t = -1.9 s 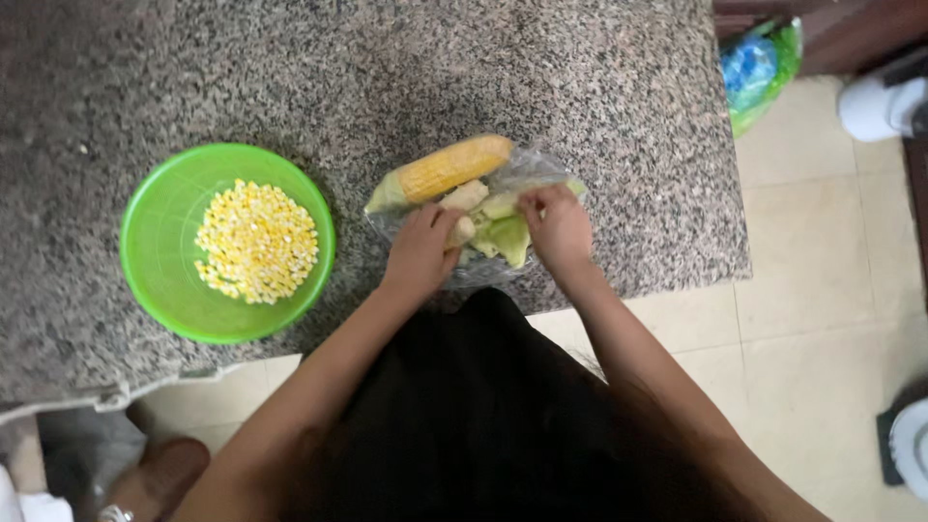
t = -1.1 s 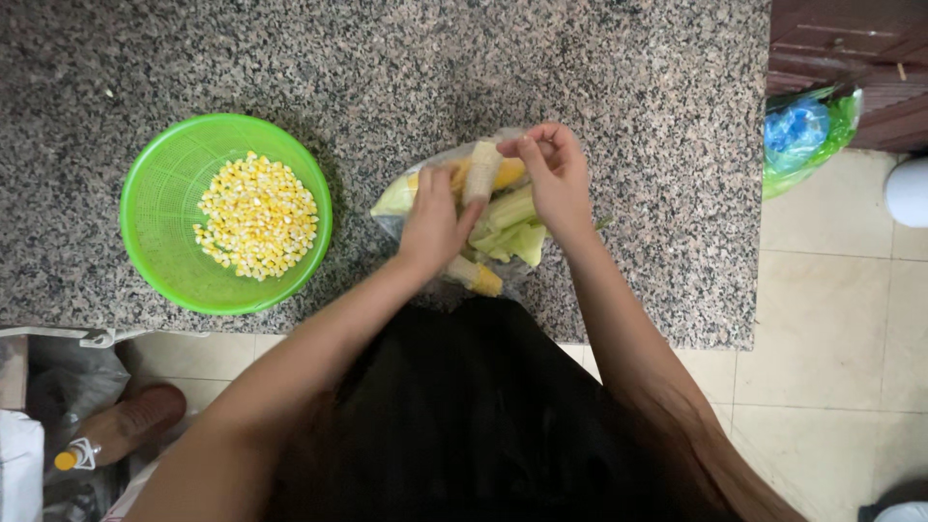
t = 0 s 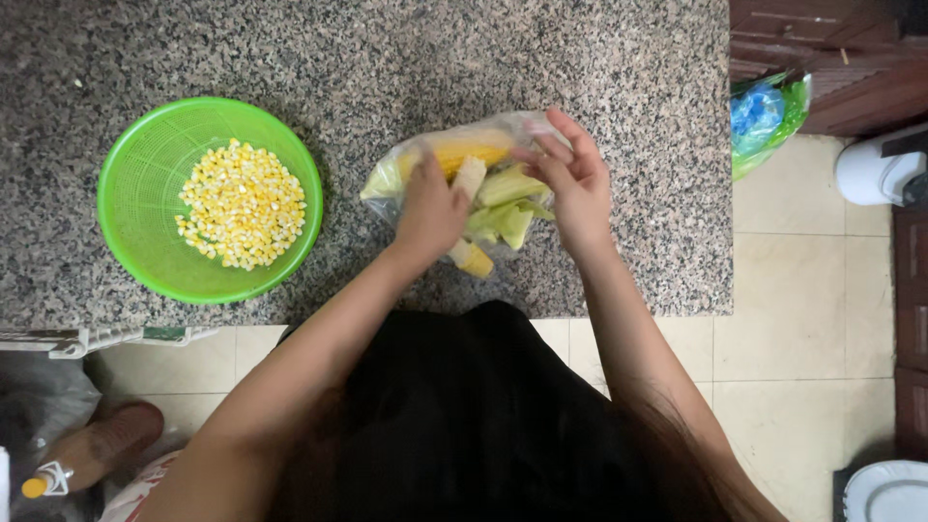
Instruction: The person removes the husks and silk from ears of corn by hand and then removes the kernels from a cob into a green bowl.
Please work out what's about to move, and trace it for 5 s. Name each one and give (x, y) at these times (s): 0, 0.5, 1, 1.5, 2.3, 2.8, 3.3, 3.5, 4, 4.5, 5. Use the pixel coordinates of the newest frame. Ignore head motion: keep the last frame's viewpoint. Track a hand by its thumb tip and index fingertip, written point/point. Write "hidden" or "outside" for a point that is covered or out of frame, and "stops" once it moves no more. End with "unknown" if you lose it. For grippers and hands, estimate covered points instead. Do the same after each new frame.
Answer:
whole ear of yellow corn: (458, 152) (449, 158) (438, 161) (432, 156) (456, 158) (474, 145) (475, 162) (452, 184) (376, 297) (373, 305) (281, 266)
clear plastic bag: (467, 181) (476, 178) (469, 184) (463, 188) (477, 206) stops
cob piece with yellow tip: (468, 257) (457, 235) (448, 216) (455, 204) (451, 256) (451, 256) (451, 256) (451, 256) (451, 256) (451, 256) hidden
loose green husk scraps: (508, 204) (514, 193) (523, 184) (521, 194) (494, 219) stops
left hand: (462, 188)/(421, 140) (401, 196)/(392, 171) (380, 187)/(377, 163) (391, 202)/(395, 159) (430, 189)/(449, 139) (427, 208)/(445, 143) (445, 207)/(450, 138) (453, 212)/(445, 136) (449, 261)/(429, 192) (441, 276)/(418, 224) (414, 252)/(394, 196)
right hand: (545, 159)/(550, 118) (473, 262)/(467, 222) (457, 231)/(453, 194) (471, 232)/(463, 186) (513, 167)/(527, 152) (545, 161)/(533, 148) (493, 157)/(517, 119) (464, 166)/(505, 106) (463, 198)/(463, 154) (462, 207)/(449, 188) (450, 213)/(434, 207)

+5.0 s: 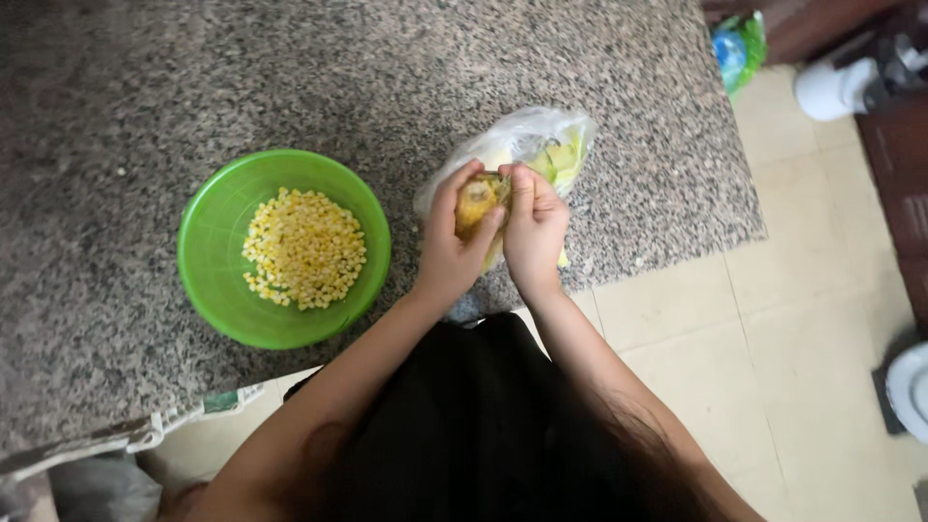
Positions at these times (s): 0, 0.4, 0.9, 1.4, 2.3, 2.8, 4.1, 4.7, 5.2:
whole ear of yellow corn: (477, 203) (481, 189) (470, 206) (456, 194) (402, 167) (441, 170) (481, 200) (482, 196) (467, 192)
pale green husk with stalk: hidden hidden (499, 169) (487, 203) (484, 214) (494, 236) (566, 212) (568, 223) (612, 169)
left hand: (500, 211)/(475, 164) (479, 181)/(479, 148) (451, 169)/(466, 159) (483, 196)/(457, 161) (369, 122)/(378, 122) (443, 130)/(431, 120) (493, 229)/(506, 196) (493, 241)/(517, 209) (499, 193)/(486, 169)
right hand: (521, 171)/(501, 172) (521, 176)/(511, 146) (495, 175)/(480, 189) (529, 173)/(517, 160) (552, 181)/(529, 208) (445, 251)/(491, 180) (544, 243)/(554, 216) (538, 249)/(541, 223) (555, 204)/(560, 191)

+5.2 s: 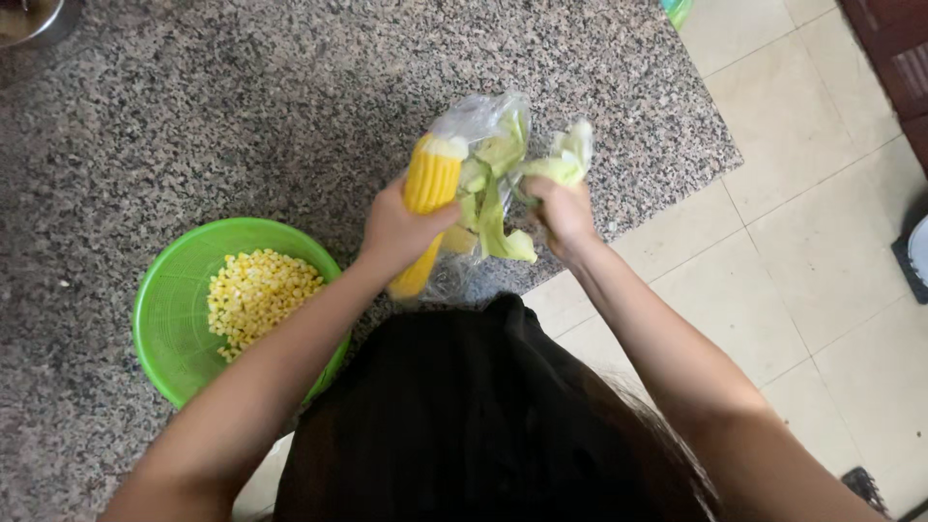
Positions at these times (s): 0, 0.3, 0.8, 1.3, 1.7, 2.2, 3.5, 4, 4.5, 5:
whole ear of yellow corn: (425, 215) (409, 232) (394, 200) (406, 198) (404, 209) (394, 205) (398, 208) stops
pale green husk with stalk: (563, 162) (478, 202) (445, 189) (474, 320) stops
left hand: (457, 207)/(438, 183) (437, 212)/(431, 208) (396, 159)/(413, 169) (393, 153)/(422, 155) (379, 168)/(420, 185) (346, 175)/(423, 185) (369, 200)/(398, 197) (371, 202)/(399, 205) (358, 198)/(403, 199) (370, 199)/(405, 199)
right hand: (522, 194)/(524, 177) (465, 213)/(483, 211) (436, 195)/(443, 148) (422, 294)/(455, 178) (467, 253)/(455, 234) (470, 203)/(466, 160) (452, 217)/(461, 178) (500, 168)/(497, 171) (501, 188)/(483, 189) (490, 201)/(489, 182)

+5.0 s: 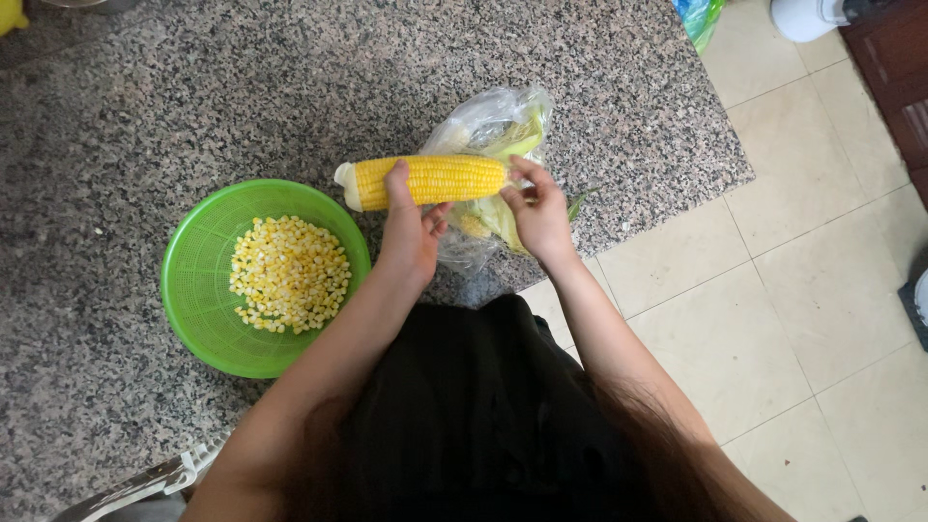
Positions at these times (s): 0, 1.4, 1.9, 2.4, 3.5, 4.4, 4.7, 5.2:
whole ear of yellow corn: (426, 181) (486, 160) (484, 159) (433, 151) (388, 161) (374, 161) (384, 176) (385, 185)
left hand: (398, 165)/(428, 174) (453, 157)/(482, 210) (485, 196)/(441, 130) (419, 159)/(434, 165) (393, 146)/(413, 154) (419, 179)/(397, 143) (427, 193)/(406, 152) (421, 207)/(405, 159)
right hand: (510, 182)/(510, 165) (502, 153)/(498, 149) (502, 136)/(491, 146) (437, 213)/(449, 192) (441, 209)/(447, 208) (459, 196)/(449, 192) (473, 195)/(465, 206) (472, 182)/(458, 212)

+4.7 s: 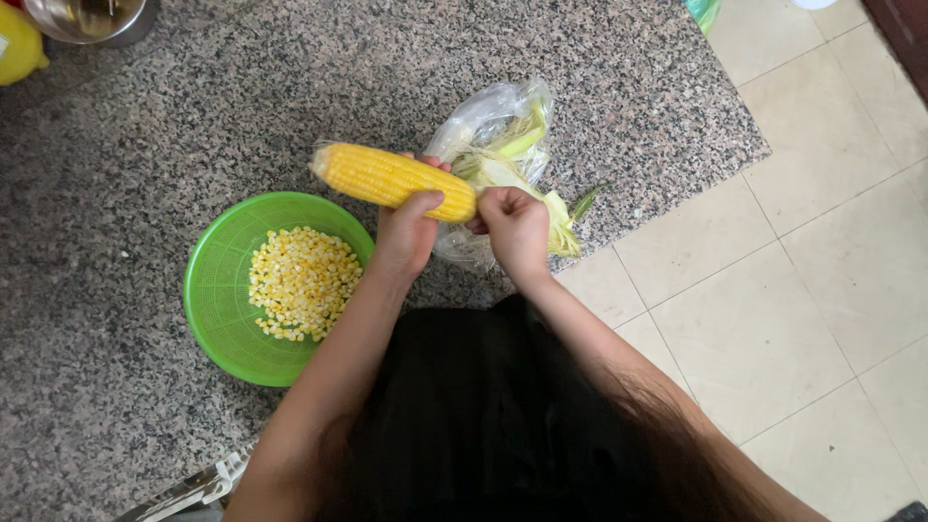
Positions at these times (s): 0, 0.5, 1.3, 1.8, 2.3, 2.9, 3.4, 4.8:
whole ear of yellow corn: (394, 181) (396, 190) (408, 192) (381, 181) (396, 183) (390, 190) (399, 192) (410, 200)
left hand: (438, 195)/(415, 156) (433, 210)/(414, 163) (405, 177)/(430, 173) (419, 184)/(399, 163) (444, 195)/(408, 159) (430, 199)/(400, 164) (445, 217)/(417, 167) (446, 221)/(417, 171)
right hand: (485, 194)/(478, 205) (482, 180)/(471, 212) (531, 171)/(512, 196) (474, 186)/(471, 187) (479, 193)/(476, 203) (490, 181)/(477, 203) (484, 190)/(478, 208) (490, 184)/(479, 183)

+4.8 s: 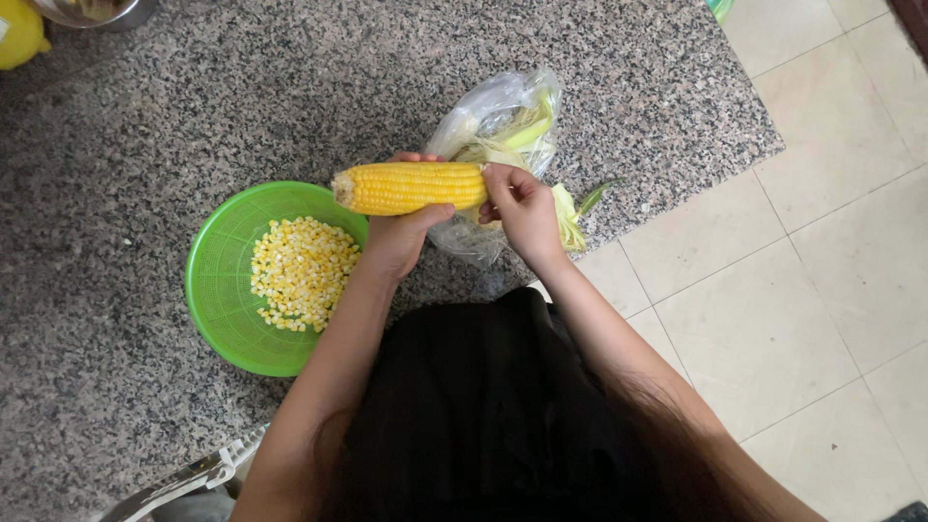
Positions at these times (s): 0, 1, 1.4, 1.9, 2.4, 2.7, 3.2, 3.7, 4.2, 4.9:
whole ear of yellow corn: (412, 188) (406, 183) (400, 176) (404, 183) (407, 188) (397, 182) (394, 181) (397, 186) stops
left hand: (448, 210)/(419, 159) (428, 189)/(409, 161) (397, 167)/(410, 163) (420, 174)/(415, 166) (429, 176)/(421, 172) (395, 170)/(410, 168) (405, 170)/(403, 166) (408, 172)/(407, 168) (407, 173)/(406, 170) (421, 175)/(410, 173)
right hand: (494, 173)/(482, 172) (497, 161)/(484, 172) (490, 170)/(491, 153) (476, 181)/(483, 158) (491, 176)/(488, 179) (497, 181)/(494, 168) (467, 188)/(477, 170) (474, 186)/(479, 174) (469, 190)/(479, 173) (489, 184)/(494, 183)

